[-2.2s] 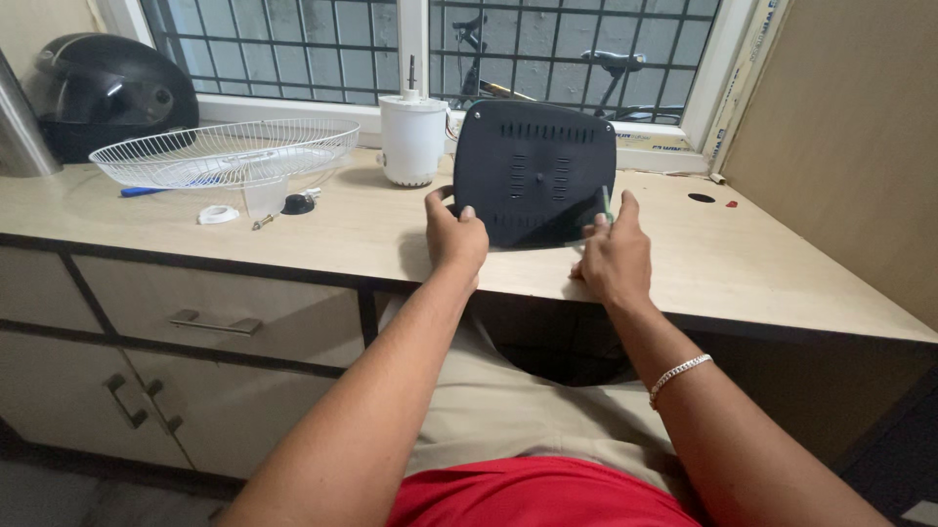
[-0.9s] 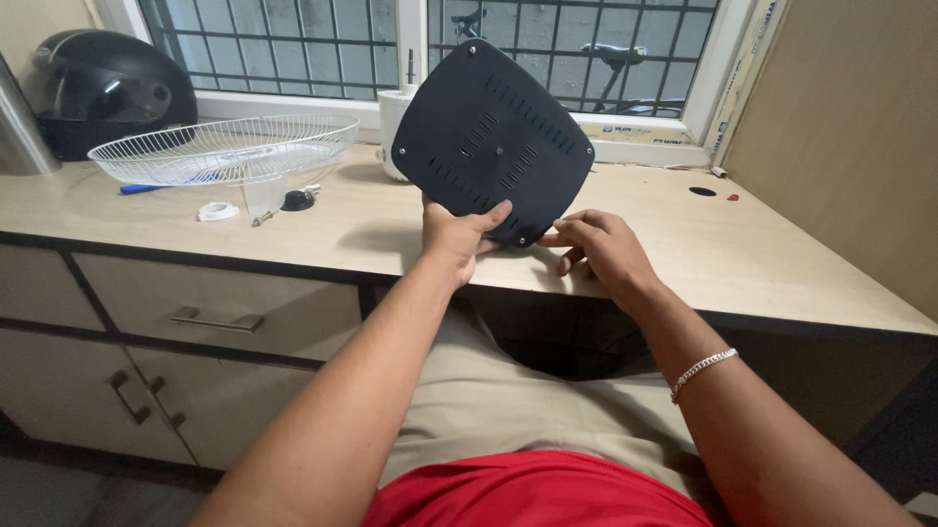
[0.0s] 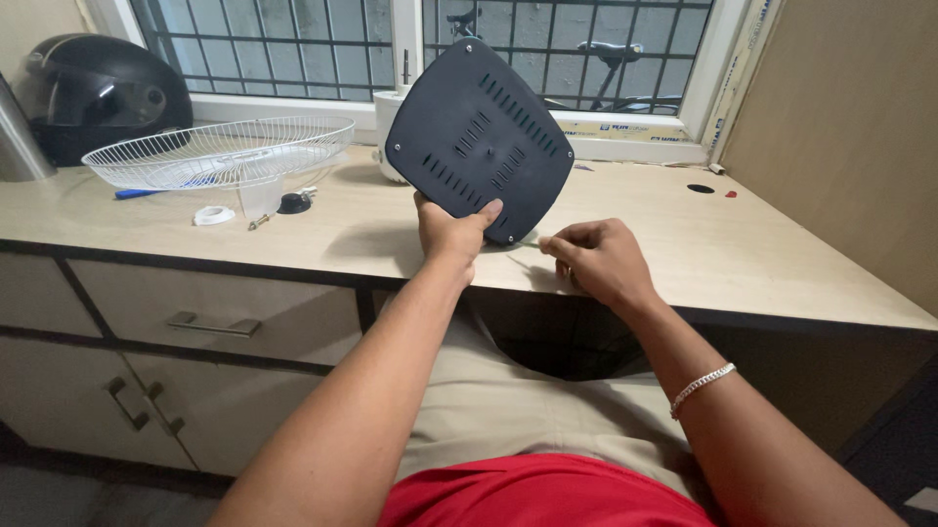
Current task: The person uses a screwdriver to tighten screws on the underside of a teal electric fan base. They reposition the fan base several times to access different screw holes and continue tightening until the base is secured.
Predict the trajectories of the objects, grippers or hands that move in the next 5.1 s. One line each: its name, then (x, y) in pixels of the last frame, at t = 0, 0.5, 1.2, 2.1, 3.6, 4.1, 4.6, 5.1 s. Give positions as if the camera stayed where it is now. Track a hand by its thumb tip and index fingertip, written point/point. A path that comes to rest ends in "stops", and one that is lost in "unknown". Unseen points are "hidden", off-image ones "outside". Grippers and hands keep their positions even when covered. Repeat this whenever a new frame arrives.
teal fan base with black underside: (482, 143) (483, 144) (483, 146) (486, 144) (488, 144) (493, 145) (499, 145) (531, 150)
green screwdriver: (539, 243) (537, 243) (563, 250) (527, 246) (521, 244) (530, 237) (587, 202) (643, 210)
left hand: (499, 206)/(445, 182) (499, 206)/(445, 184) (499, 205)/(450, 186) (500, 203)/(456, 188) (498, 206)/(459, 192) (505, 207)/(464, 192) (477, 167)/(462, 185) (504, 183)/(474, 182)
right hand: (545, 242)/(543, 252) (539, 243)/(542, 252) (531, 239)/(545, 238) (531, 243)/(533, 240) (523, 245)/(526, 240) (530, 236)/(537, 244) (569, 194)/(588, 228) (620, 209)/(607, 207)

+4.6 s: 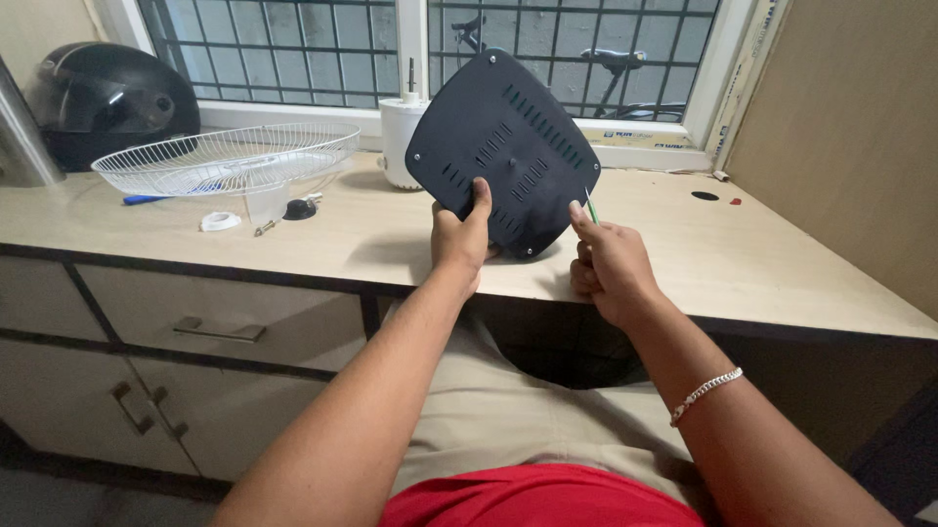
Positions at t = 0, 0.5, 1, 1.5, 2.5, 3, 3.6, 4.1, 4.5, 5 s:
teal fan base with black underside: (504, 155) (536, 161) (574, 181) (594, 173) (573, 195) (571, 205) (572, 210) (575, 215) (575, 214) (587, 208)
green screwdriver: (592, 212) (648, 221) (668, 218) (675, 227) (671, 234) (670, 221) (664, 219) (655, 218) (615, 213) (605, 212)
left hand: (483, 177)/(468, 194) (509, 193)/(479, 192) (532, 220)/(511, 212) (516, 233)/(495, 207) (485, 242)/(489, 214) (498, 245)/(494, 218) (508, 249)/(510, 234) (506, 251)/(513, 239) stops
right hand: (575, 204)/(593, 239) (625, 219)/(612, 217) (644, 207)/(637, 218) (674, 193)/(646, 190) (654, 226)/(635, 216) (649, 215)/(634, 229) (636, 219)/(628, 220) (627, 219)/(624, 216) (610, 217)/(595, 208) (602, 216)/(588, 216)

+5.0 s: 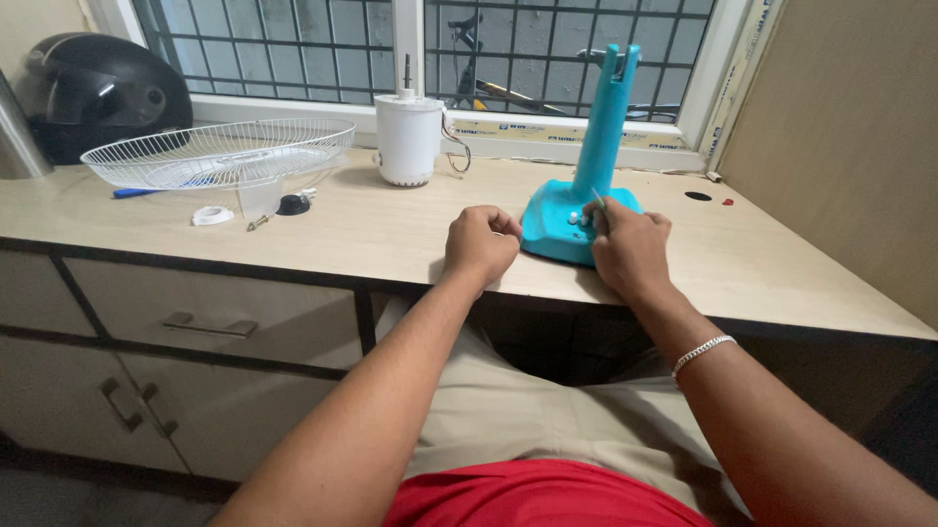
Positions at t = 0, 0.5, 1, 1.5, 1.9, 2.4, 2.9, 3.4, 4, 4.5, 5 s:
teal fan base with black underside: (583, 205) (614, 201) (651, 197) (658, 201) stops
green screwdriver: (601, 209) (641, 213) (651, 200) (489, 226) (481, 226) (477, 228) (551, 207) (544, 211) (539, 214) (548, 209) (549, 208)
long metal bolt: (256, 224) (256, 224) (256, 224) (256, 224) (329, 218) (412, 211) (486, 205) (481, 208) (491, 210) (511, 207) (513, 211)
left hand: (506, 241)/(516, 237) (504, 242)/(514, 238) (496, 237)/(507, 229) (462, 252)/(464, 245) (311, 229)/(297, 217) (279, 233)/(255, 232) (496, 203)/(492, 207) (500, 203)/(493, 206) (512, 206)/(502, 213) (495, 205)/(506, 193) (505, 196)/(505, 204)
right hand: (598, 213)/(584, 213) (645, 223)/(628, 212) (635, 202)/(625, 199) (480, 236)/(492, 230) (477, 239)/(486, 238) (469, 240)/(479, 240) (530, 205)/(522, 210) (526, 213)/(517, 214) (514, 219)/(508, 211) (526, 209)/(520, 211) (528, 209)/(518, 210)

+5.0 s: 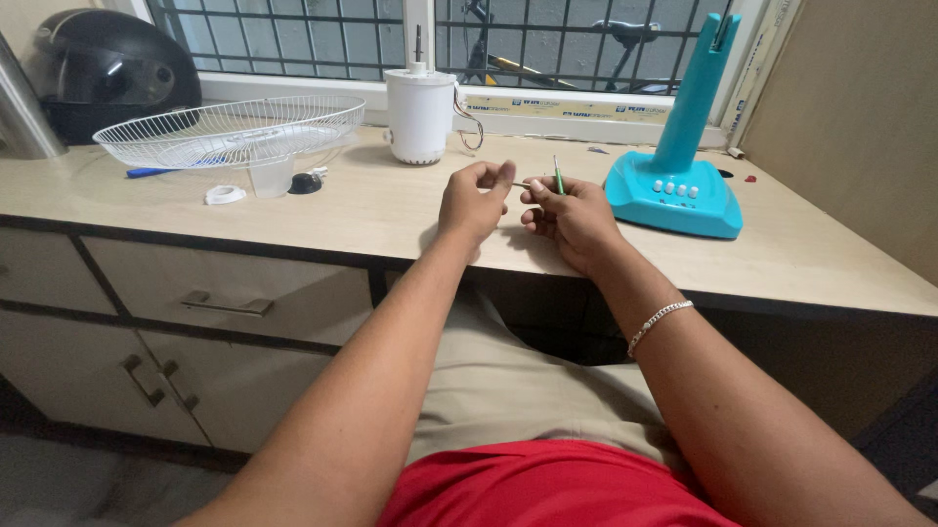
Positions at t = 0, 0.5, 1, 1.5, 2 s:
green screwdriver: (558, 183) (558, 184) (562, 182) (561, 181) (575, 213)
right hand: (537, 184)/(526, 185) (535, 185)/(525, 187) (538, 184)/(529, 185) (538, 181)/(527, 183) (575, 222)/(582, 220)

